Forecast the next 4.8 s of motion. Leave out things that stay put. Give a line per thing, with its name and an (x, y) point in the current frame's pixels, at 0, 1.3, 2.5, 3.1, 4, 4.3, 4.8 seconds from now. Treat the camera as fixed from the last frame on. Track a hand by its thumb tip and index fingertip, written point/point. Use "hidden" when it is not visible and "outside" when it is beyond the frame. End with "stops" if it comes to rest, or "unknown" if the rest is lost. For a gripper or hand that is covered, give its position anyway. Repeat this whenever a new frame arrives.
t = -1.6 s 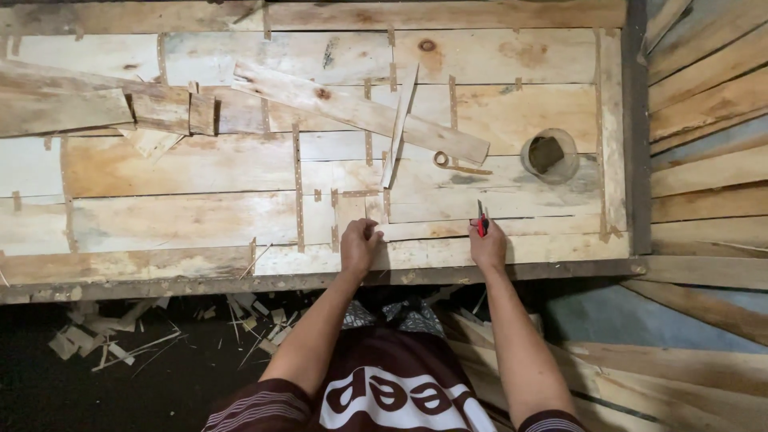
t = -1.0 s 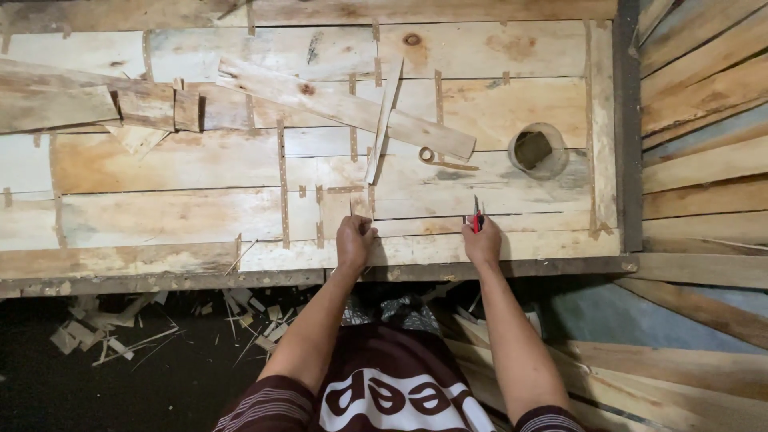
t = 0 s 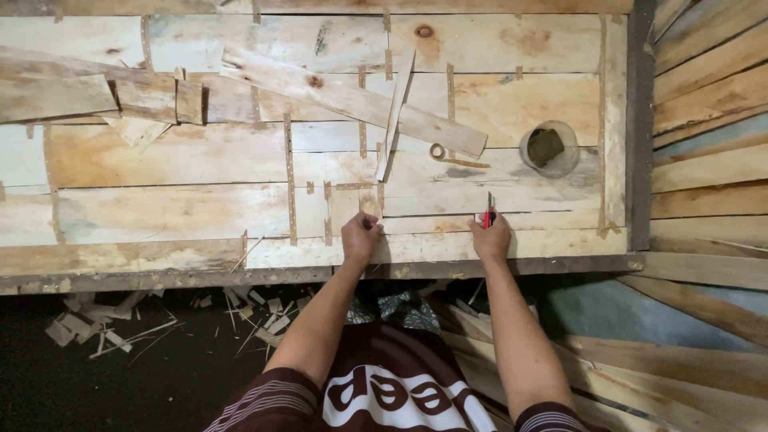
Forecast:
red utility knife: (488, 214) (489, 215) (401, 236) (386, 237) stops
right hand: (469, 220)/(483, 219) (473, 219)/(485, 219) (400, 248)/(404, 230) (386, 250)/(394, 225) stops

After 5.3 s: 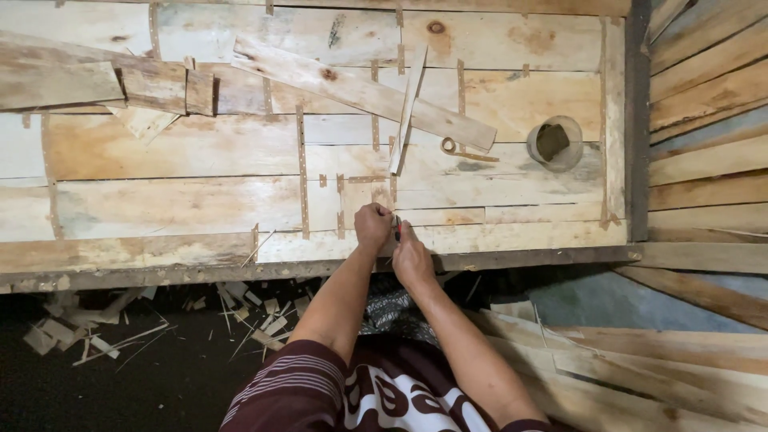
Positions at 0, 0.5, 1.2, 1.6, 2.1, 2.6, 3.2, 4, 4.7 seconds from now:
red utility knife: (397, 228) (398, 231) (400, 236) (424, 225) (412, 208) (427, 185) (397, 194) (346, 196) (331, 195)
short narrow veneer strip: (440, 216) (440, 216) (441, 216) (445, 216) (455, 213) (420, 196) (371, 199) (334, 216) (331, 221)
left hand: (389, 213)/(387, 213) (391, 212)/(387, 214) (391, 213)/(388, 214) (393, 214)/(388, 213) (394, 210)/(391, 211) (378, 193)/(391, 208) (343, 197)/(346, 189) (318, 206)/(325, 193) (317, 201)/(325, 185)
right hand: (401, 245)/(408, 221) (401, 249)/(408, 225) (404, 253)/(407, 230) (416, 233)/(425, 216) (414, 222)/(419, 207) (428, 194)/(432, 188) (381, 195)/(384, 192) (348, 208)/(351, 183) (334, 208)/(339, 180)

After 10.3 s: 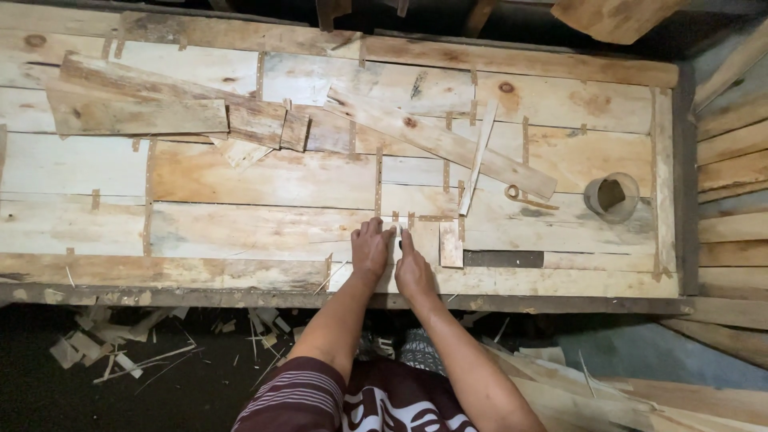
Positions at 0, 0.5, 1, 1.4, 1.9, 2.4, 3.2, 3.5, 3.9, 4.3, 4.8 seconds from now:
red utility knife: (401, 242) (402, 249) (402, 250) (403, 250) (420, 236) (409, 224) (392, 199) stops
short narrow veneer strip: (391, 262) (392, 261) (392, 259) (392, 257) (395, 258) (391, 255) (352, 247) (372, 254) (435, 271) (494, 268) (498, 270)
left hand: (386, 240)/(394, 229) (387, 239)/(395, 229) (387, 239)/(394, 228) (388, 237)/(395, 227) (388, 239)/(395, 230) (384, 238)/(387, 223) (382, 240)/(386, 232) (399, 242)/(403, 233) (451, 265)/(453, 252) (475, 271)/(481, 252) (482, 274)/(485, 255)
right hand: (403, 258)/(407, 229) (403, 268)/(408, 237) (404, 271)/(409, 238) (405, 272)/(410, 239) (418, 253)/(433, 225) (404, 239)/(412, 228) (402, 202)/(411, 186) (421, 232)/(419, 224) (475, 255)/(472, 250) (522, 264)/(522, 264) (513, 272)/(517, 270)

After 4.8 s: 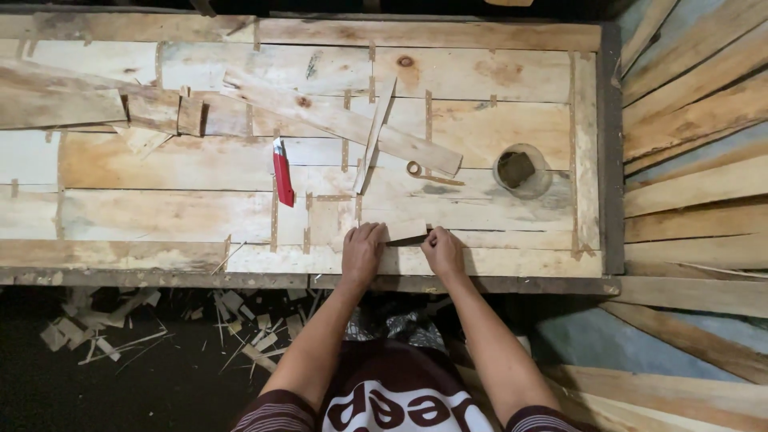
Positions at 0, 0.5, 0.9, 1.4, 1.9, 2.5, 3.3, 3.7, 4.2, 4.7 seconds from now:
left hand: (381, 244)/(382, 224) (402, 249)/(408, 232) (383, 236)/(383, 217) (362, 234)/(371, 215) (366, 236)/(375, 217) (368, 236)/(373, 218) (359, 230)/(369, 217) (363, 236)/(369, 231) (360, 236)/(367, 209) (362, 240)/(366, 203)
right hand: (426, 242)/(431, 240) (423, 256)/(427, 236) (425, 250)/(426, 230) (428, 247)/(426, 227) (434, 240)/(436, 220) (446, 240)/(452, 229) (445, 240)/(455, 231) (443, 238)/(454, 232) (442, 238)/(452, 226) (385, 237)/(390, 217)

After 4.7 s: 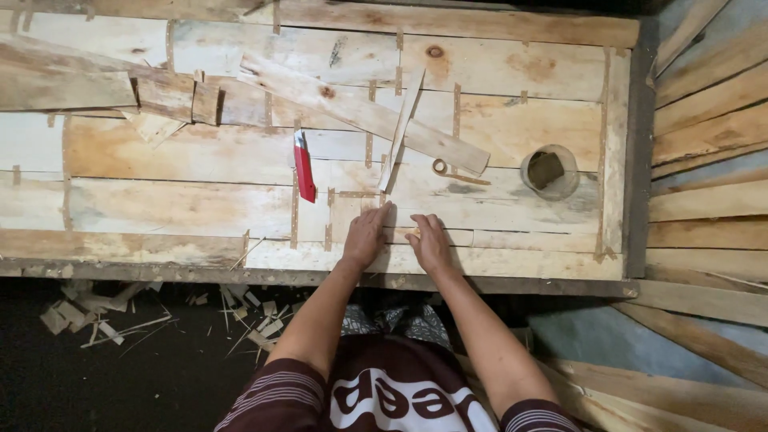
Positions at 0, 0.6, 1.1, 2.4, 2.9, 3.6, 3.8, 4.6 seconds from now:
small roll of brown paper tape: (440, 166) (440, 166) (440, 166) (440, 166) (434, 195) (433, 206) stops
left hand: (383, 239)/(389, 201) (373, 232)/(384, 196) (357, 222)/(358, 215) (393, 205)/(390, 209) (421, 208)/(437, 184) (434, 211)/(431, 205) (433, 214)/(427, 211) (441, 210)/(441, 206)
right hand: (407, 236)/(413, 216) (408, 235)/(414, 215) (409, 233)/(414, 215) (440, 188)/(446, 179) (439, 204)/(438, 202) (436, 211)/(438, 211) (435, 212)/(436, 211) (450, 209)/(449, 209)

